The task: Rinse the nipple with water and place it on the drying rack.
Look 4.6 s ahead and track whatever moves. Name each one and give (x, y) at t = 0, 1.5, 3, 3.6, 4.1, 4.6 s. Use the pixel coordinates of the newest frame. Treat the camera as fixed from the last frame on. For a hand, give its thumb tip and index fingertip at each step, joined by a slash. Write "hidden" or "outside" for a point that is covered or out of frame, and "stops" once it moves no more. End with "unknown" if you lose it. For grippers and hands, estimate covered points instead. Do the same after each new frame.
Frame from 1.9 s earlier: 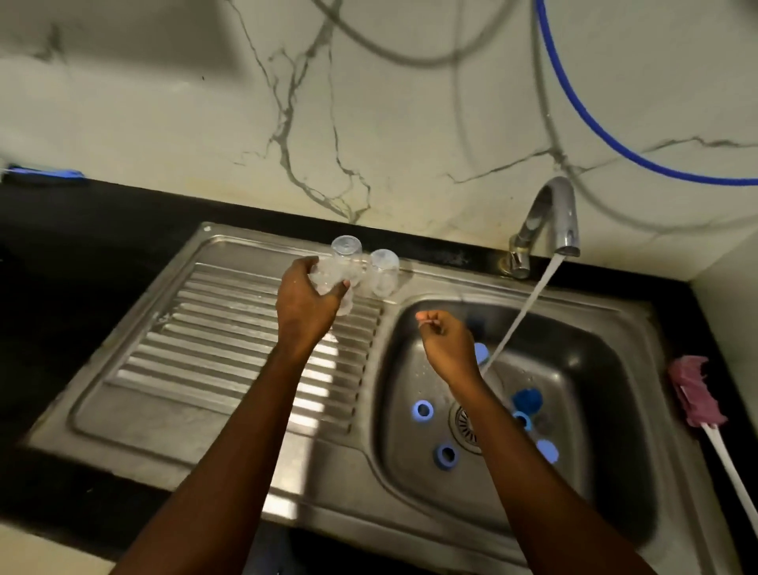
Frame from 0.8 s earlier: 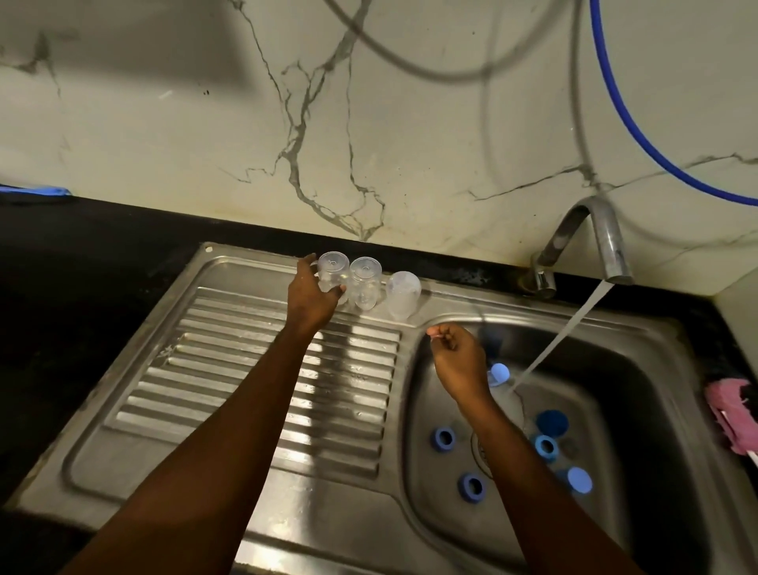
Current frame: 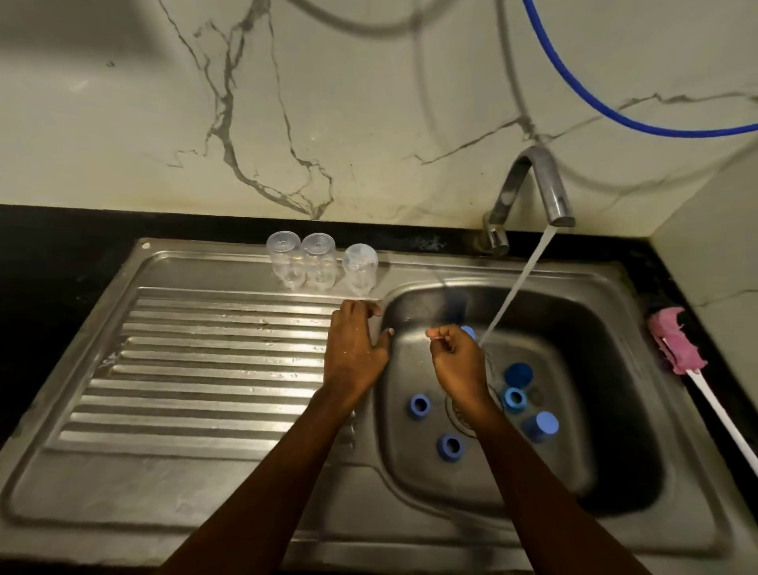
clear silicone nipple: hidden hidden (512, 343) (476, 342) (483, 340) (487, 344)
light blue bottle cap: (468, 333) (500, 349) (516, 358) stops
left hand: (389, 331)/(377, 311) (480, 333)/(475, 335) (446, 397)/(435, 377) (471, 334)/(482, 329) (482, 339)/(487, 340) (482, 336)/(493, 344)
right hand: (434, 338)/(428, 335) (504, 334)/(504, 337) (505, 354)/(505, 340) (485, 342)/(485, 345) (493, 336)/(490, 342) (493, 339)/(493, 342)

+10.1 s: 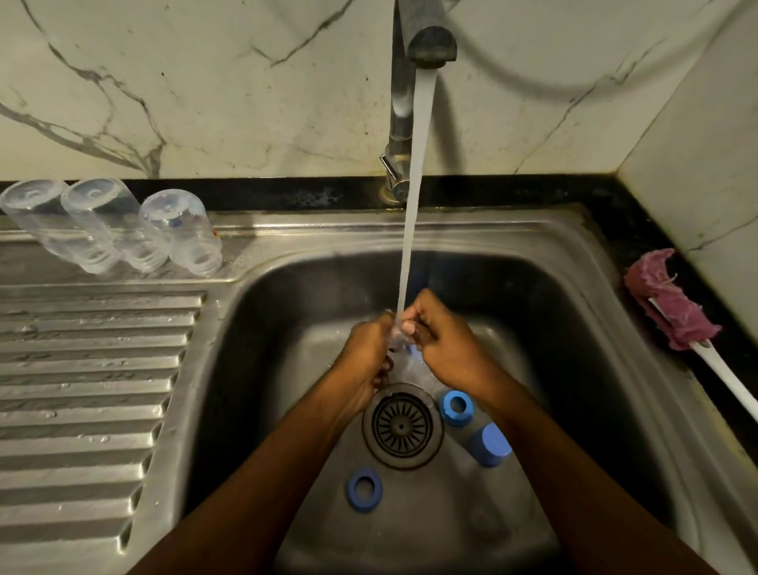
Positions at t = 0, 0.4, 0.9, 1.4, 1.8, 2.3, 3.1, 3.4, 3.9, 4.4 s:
clear silicone nipple: (397, 334) (399, 324) (397, 339) (394, 335) (395, 329) (387, 318) (391, 358) (379, 374) (321, 351) (192, 284)
left hand: (393, 322)/(410, 329) (397, 314)/(408, 319) (395, 321)/(414, 335) (387, 324)/(399, 335) (397, 319)/(400, 330) (382, 313)/(386, 337) (379, 335)/(383, 356) (363, 346)/(373, 374) (231, 328)/(243, 360) (93, 321)/(106, 344)
right hand: (404, 330)/(407, 327) (404, 313)/(409, 319) (404, 331)/(413, 329) (405, 333)/(403, 332) (401, 317)/(406, 322) (389, 310)/(391, 307) (402, 349)/(409, 341) (386, 364)/(389, 358) (327, 336)/(327, 342) (165, 291)/(193, 256)

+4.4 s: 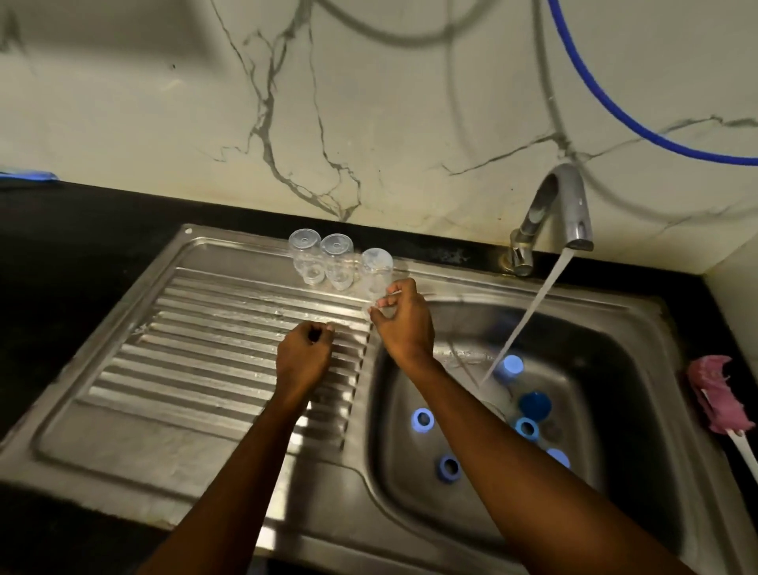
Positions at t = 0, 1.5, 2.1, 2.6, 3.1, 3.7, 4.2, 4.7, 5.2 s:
left hand: (332, 322)/(332, 336) (473, 377)/(475, 380) (479, 386)/(479, 388) (492, 356)/(494, 368) (499, 355)/(504, 373) (485, 365)/(497, 372) (485, 355)/(498, 366) (485, 343)/(489, 354) (485, 362)/(497, 370)
right hand: (367, 312)/(387, 294) (536, 409)/(535, 413) (565, 429)/(565, 427) (505, 358)/(507, 368) (505, 366)/(506, 367) (496, 369)/(497, 368) (504, 373)/(502, 367) (491, 362)/(495, 367) (497, 372)/(494, 367)

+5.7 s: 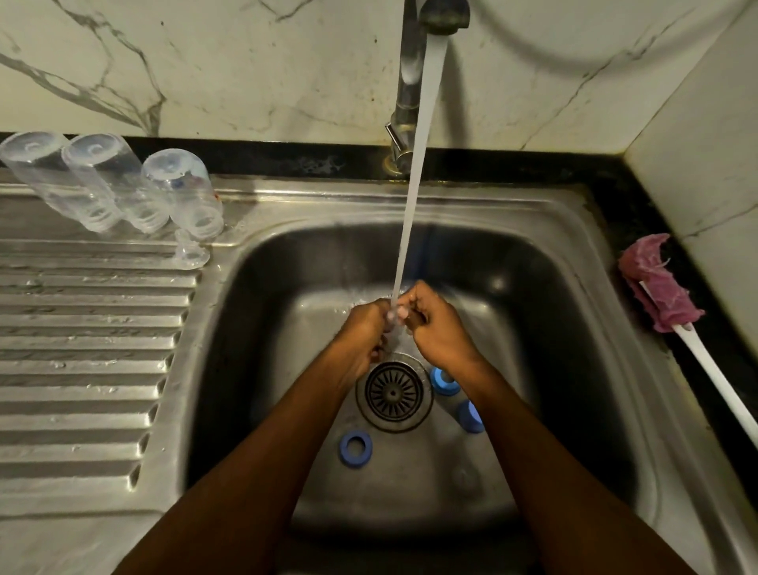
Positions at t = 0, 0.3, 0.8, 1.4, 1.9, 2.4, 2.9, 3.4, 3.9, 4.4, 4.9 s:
clear silicone nipple: (189, 253) (189, 253) (189, 253) (189, 253) (189, 253) (189, 253) (189, 253) (189, 253) (189, 253) (129, 248) (143, 242)
clear silicone nipple: (393, 317) (391, 317) (391, 307) (395, 309) (384, 302) (391, 307) (400, 336) (367, 323) (254, 273) (199, 246) (195, 246)
left hand: (390, 314)/(400, 315) (391, 299)/(402, 315) (382, 293)/(400, 308) (386, 303)/(403, 311) (373, 278)/(381, 300) (377, 281)/(383, 310) (387, 320)/(388, 341) (309, 295)/(307, 301) (194, 250)/(154, 249) (123, 243)/(105, 243) (128, 242)/(126, 237)
right hand: (402, 317)/(396, 311) (399, 316)/(400, 311) (397, 304)/(397, 299) (402, 302)/(397, 298) (395, 287)/(391, 291) (396, 298)/(388, 297) (409, 327)/(413, 336) (366, 326)/(368, 318) (257, 269)/(257, 255) (193, 253)/(194, 228) (178, 250)/(186, 232)

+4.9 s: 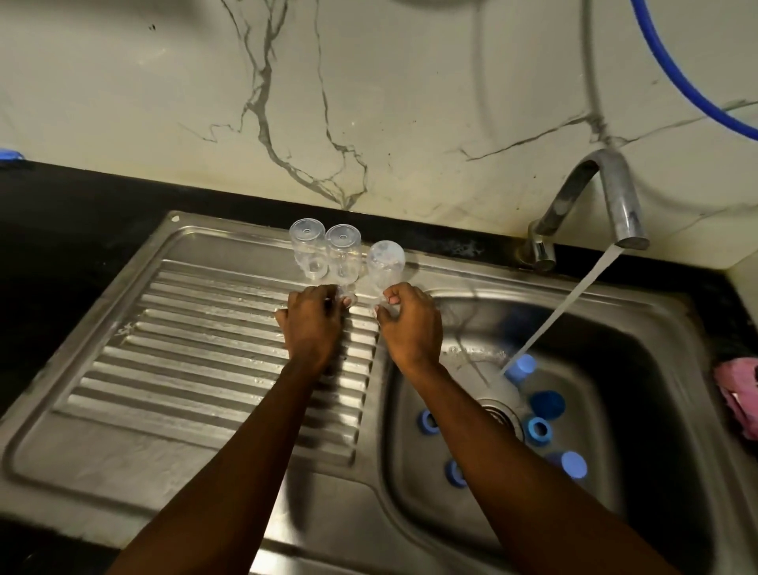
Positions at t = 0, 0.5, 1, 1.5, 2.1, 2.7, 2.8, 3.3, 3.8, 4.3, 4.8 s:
clear silicone nipple: (549, 519) (549, 519) (549, 519) (549, 519) (530, 476) (512, 435) (513, 402) (503, 359) stops
left hand: (341, 294)/(336, 289) (350, 310)/(333, 288) (424, 349)/(421, 339) (493, 410)/(493, 395) (505, 436)/(504, 425) (497, 419)/(496, 410) (502, 397)/(497, 396) (499, 347)/(512, 360) (500, 363)/(513, 369) (498, 350)/(510, 363) (501, 352)/(514, 362)
right hand: (377, 307)/(384, 296) (366, 317)/(385, 299) (456, 365)/(458, 356) (518, 429)/(513, 423) (536, 513)/(530, 487) (533, 442)/(526, 432) (527, 415)/(528, 401) (516, 350)/(515, 363) (520, 366)/(515, 364) (515, 360)/(511, 362) (518, 350)/(515, 360)

